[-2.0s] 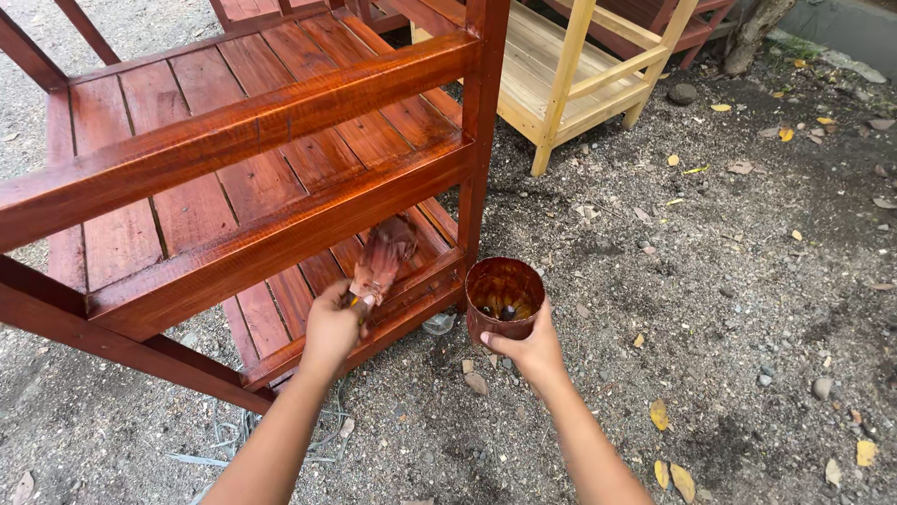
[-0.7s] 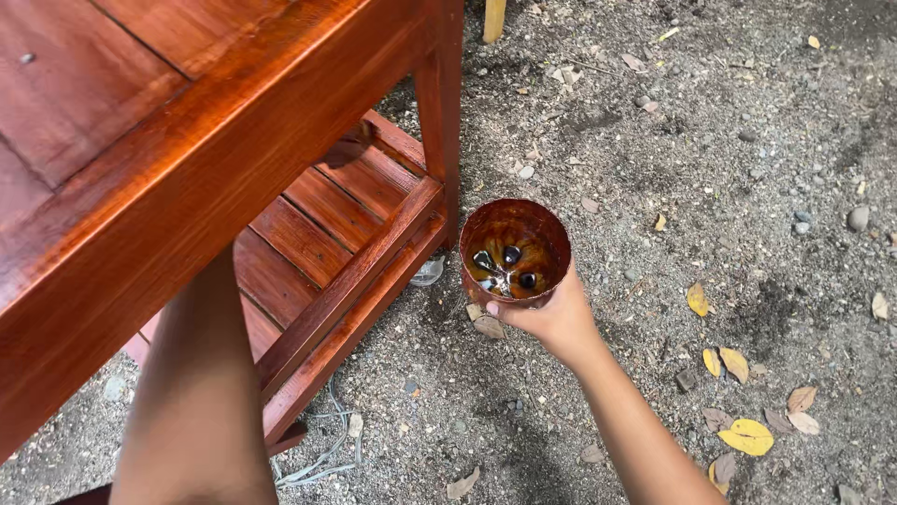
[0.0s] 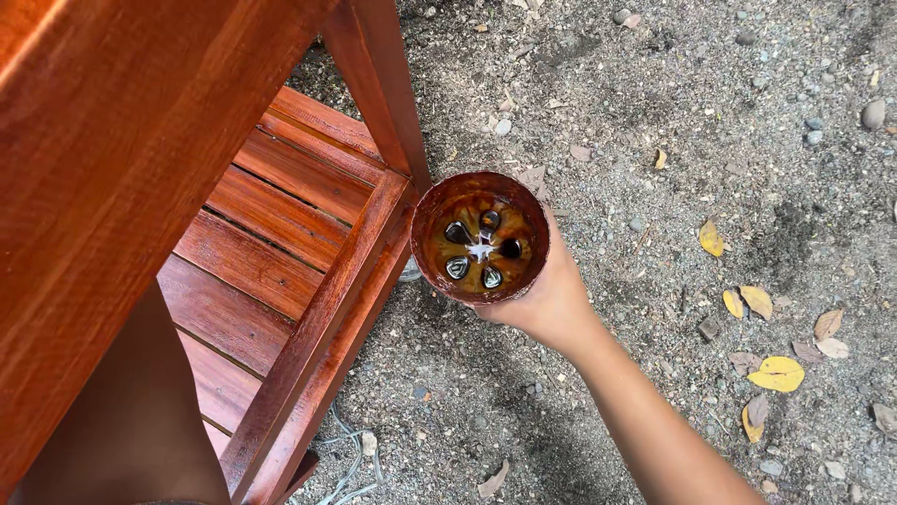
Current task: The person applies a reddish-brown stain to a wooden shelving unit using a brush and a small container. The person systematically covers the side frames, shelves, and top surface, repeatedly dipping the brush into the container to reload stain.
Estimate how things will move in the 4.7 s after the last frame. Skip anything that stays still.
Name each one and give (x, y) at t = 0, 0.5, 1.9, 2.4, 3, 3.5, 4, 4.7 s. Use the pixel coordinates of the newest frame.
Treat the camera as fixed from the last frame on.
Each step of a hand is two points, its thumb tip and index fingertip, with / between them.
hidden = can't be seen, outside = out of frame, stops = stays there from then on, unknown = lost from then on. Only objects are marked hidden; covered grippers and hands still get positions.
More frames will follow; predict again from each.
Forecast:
cloth-wrapped brush with yellow and black handle: hidden hidden (346, 150) (412, 178) (555, 240) (587, 98) (445, 5) (423, 133)
small round reddish-brown stain container: (479, 241) (497, 237) (557, 195) (580, 159) (666, 208) outside outside outside
left hand: (164, 113)/(146, 95) (183, 130)/(166, 116) (289, 161)/(276, 135) (237, 184)/(231, 174) (536, 317)/(541, 291) (679, 178)/(623, 130) (486, 18)/(448, 47) (444, 107)/(427, 134)
right hand: (471, 307)/(507, 200) (488, 306)/(523, 199) (540, 261)/(580, 164) (553, 226)/(601, 130) (648, 283)/(682, 180) (808, 80)/outside outside outside

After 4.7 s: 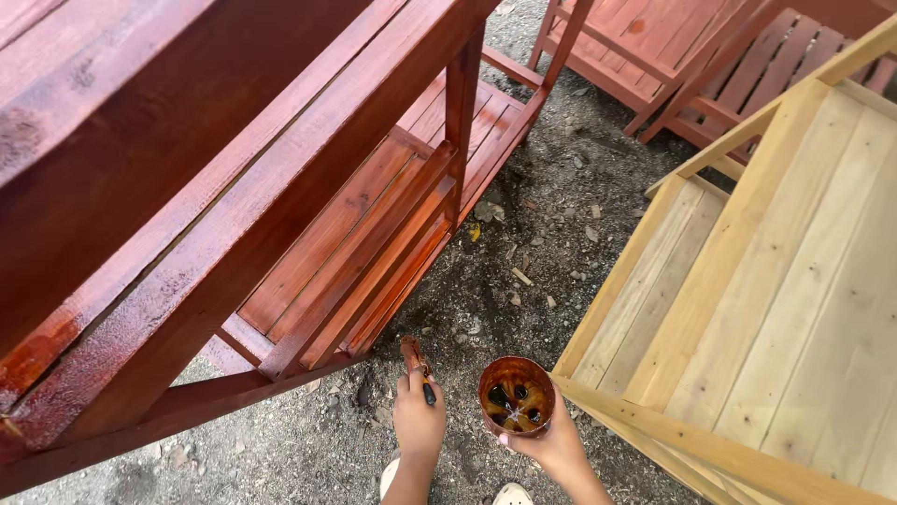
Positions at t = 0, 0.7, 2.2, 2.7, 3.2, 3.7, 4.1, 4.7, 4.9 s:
cloth-wrapped brush with yellow and black handle: (416, 365) (383, 329) (382, 320) (386, 378) (394, 364) (409, 277) (432, 212) (343, 333) (322, 369)
small round reddish-brown stain container: (516, 397) (485, 357) (498, 340) (493, 358) (511, 347) (541, 343) (562, 333) (537, 342) (531, 348)
left hand: (429, 380)/(417, 367) (396, 328)/(379, 325) (382, 322)/(374, 321) (388, 390)/(383, 391) (375, 390)/(371, 381) (400, 293)/(399, 292) (427, 208)/(428, 213) (334, 334)/(338, 341) (323, 368)/(319, 374)
right hand: (500, 436)/(529, 375) (475, 392)/(500, 336) (485, 377)/(510, 323) (481, 398)/(505, 338) (496, 389)/(523, 327) (516, 381)/(547, 334) (531, 367)/(557, 327) (512, 379)/(539, 333) (507, 385)/(532, 336)

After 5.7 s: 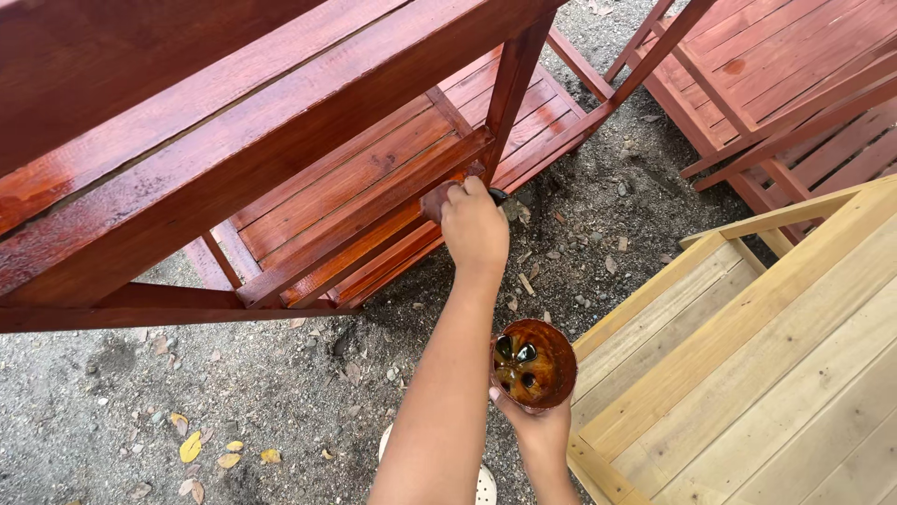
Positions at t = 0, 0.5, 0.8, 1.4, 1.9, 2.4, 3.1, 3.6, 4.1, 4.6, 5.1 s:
cloth-wrapped brush with yellow and black handle: (448, 199) (466, 224) (448, 182) (381, 208) (318, 257) (450, 160) (465, 131) (479, 135) (438, 184) (444, 211) (455, 197)
small round reddish-brown stain container: (533, 365) (528, 359) (526, 350) (537, 345) (549, 333) (570, 325) (572, 329) (581, 334) (572, 340) (557, 298) (555, 311)
left hand: (493, 205)/(472, 193) (467, 226)/(458, 227) (444, 189)/(443, 191) (378, 208)/(371, 209) (331, 260)/(302, 250) (440, 160)/(436, 162) (437, 142)/(448, 136) (452, 158)/(459, 152) (418, 197)/(419, 201) (428, 225)/(425, 222) (437, 206)/(437, 199)
right hand: (493, 390)/(535, 354) (492, 385)/(536, 351) (489, 377)/(535, 339) (500, 374)/(543, 335) (508, 364)/(557, 320) (527, 355)/(578, 318) (524, 357)/(568, 320) (537, 363)/(577, 329) (529, 365)/(580, 330) (515, 328)/(570, 298) (514, 338)/(578, 310)

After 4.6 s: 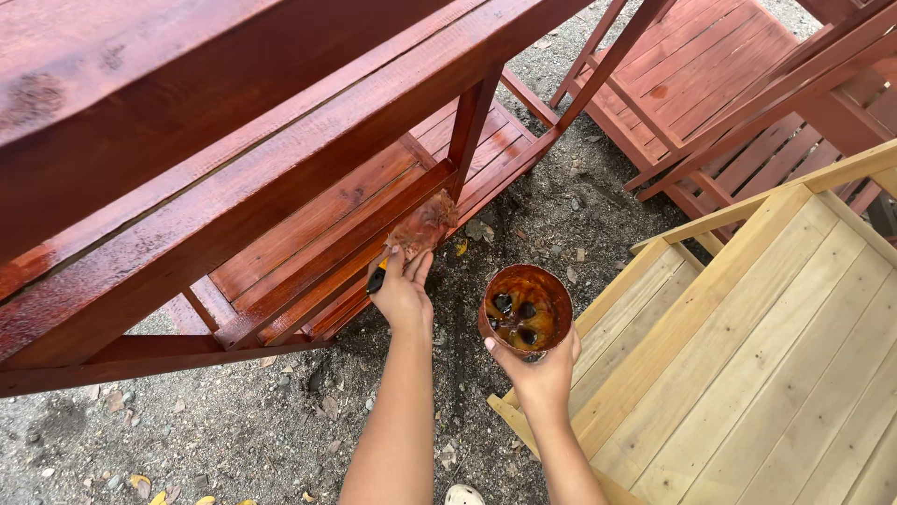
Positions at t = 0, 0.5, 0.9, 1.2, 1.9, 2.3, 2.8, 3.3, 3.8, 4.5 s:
cloth-wrapped brush with yellow and black handle: (412, 237) (421, 223) (417, 227) (420, 242) (415, 240) (419, 230) (418, 236) (417, 248) (399, 320) (417, 244)
small round reddish-brown stain container: (526, 311) (525, 324) (524, 340) (521, 339) (486, 313) (488, 312) (491, 316) (499, 324) (496, 352) (481, 289)
left hand: (397, 251)/(394, 249) (404, 233)/(404, 226) (397, 243)/(404, 233) (398, 260)/(394, 255) (404, 247)/(400, 247) (403, 239)/(406, 235) (400, 251)/(406, 243) (399, 263)/(399, 258) (380, 334)/(380, 330) (400, 257)/(403, 251)
right hand: (490, 344)/(538, 311) (489, 354)/(546, 321) (489, 366)/(545, 332) (484, 363)/(541, 333) (460, 333)/(506, 312) (460, 331)/(508, 309) (463, 335)/(508, 312) (471, 341)/(519, 322) (466, 373)/(514, 347) (458, 307)/(496, 286)

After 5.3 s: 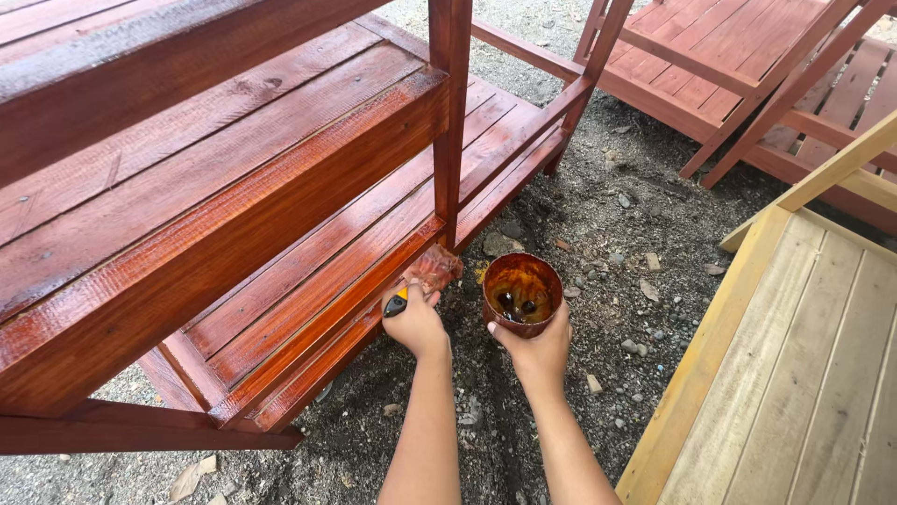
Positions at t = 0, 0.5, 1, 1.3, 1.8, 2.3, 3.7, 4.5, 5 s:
cloth-wrapped brush with yellow and black handle: (423, 278) (427, 272) (431, 337) (413, 365) (376, 390) outside hidden hidden hidden
small round reddish-brown stain container: (521, 293) (518, 283) (514, 260) (505, 255) (485, 313) (479, 425) hidden hidden outside
left hand: (409, 281)/(407, 281) (410, 290)/(408, 282) (416, 334)/(415, 332) (414, 393)/(415, 376) (386, 422)/(380, 397) outside unknown
right hand: (492, 326)/(540, 289) (488, 314)/(538, 278) (482, 287)/(536, 254) (469, 285)/(524, 247) (450, 351)/(507, 300) outside/(525, 371) unknown

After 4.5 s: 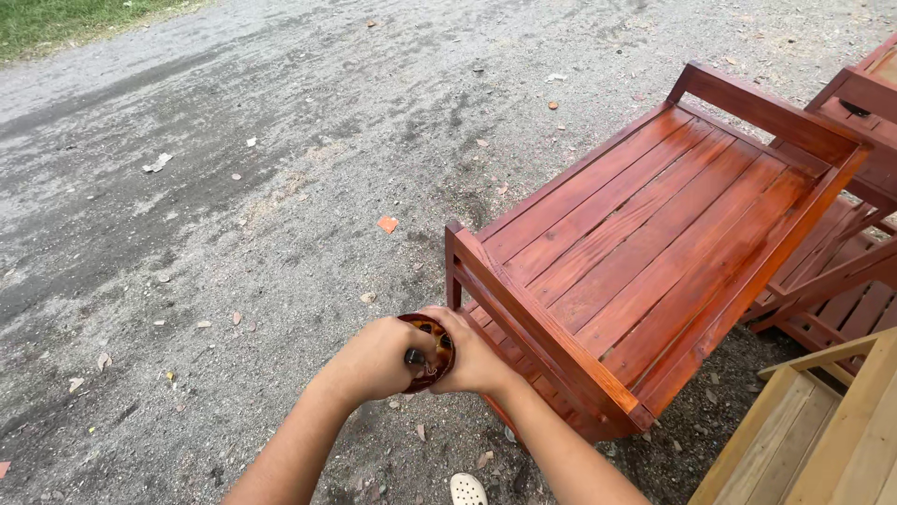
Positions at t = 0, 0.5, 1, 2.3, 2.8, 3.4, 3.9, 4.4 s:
cloth-wrapped brush with yellow and black handle: (423, 361) (391, 234) (433, 182) (535, 160) (504, 153) (501, 170) (509, 166) (530, 154)
small round reddish-brown stain container: (425, 349) (405, 235) (448, 194) (538, 190) (513, 196) (513, 224) (521, 255) (534, 267)
left hand: (416, 373)/(432, 363) (385, 244)/(394, 235) (427, 187)/(437, 178) (529, 159)/(539, 164) (507, 148)/(505, 154) (500, 163)/(502, 168) (489, 161)/(498, 159) (522, 155)/(533, 148)
right hand: (428, 390)/(421, 311) (390, 268)/(410, 213) (425, 217)/(461, 180) (511, 190)/(566, 191) (502, 194)/(541, 197) (489, 211)/(533, 238) (493, 239)/(527, 266) (507, 247)/(536, 273)

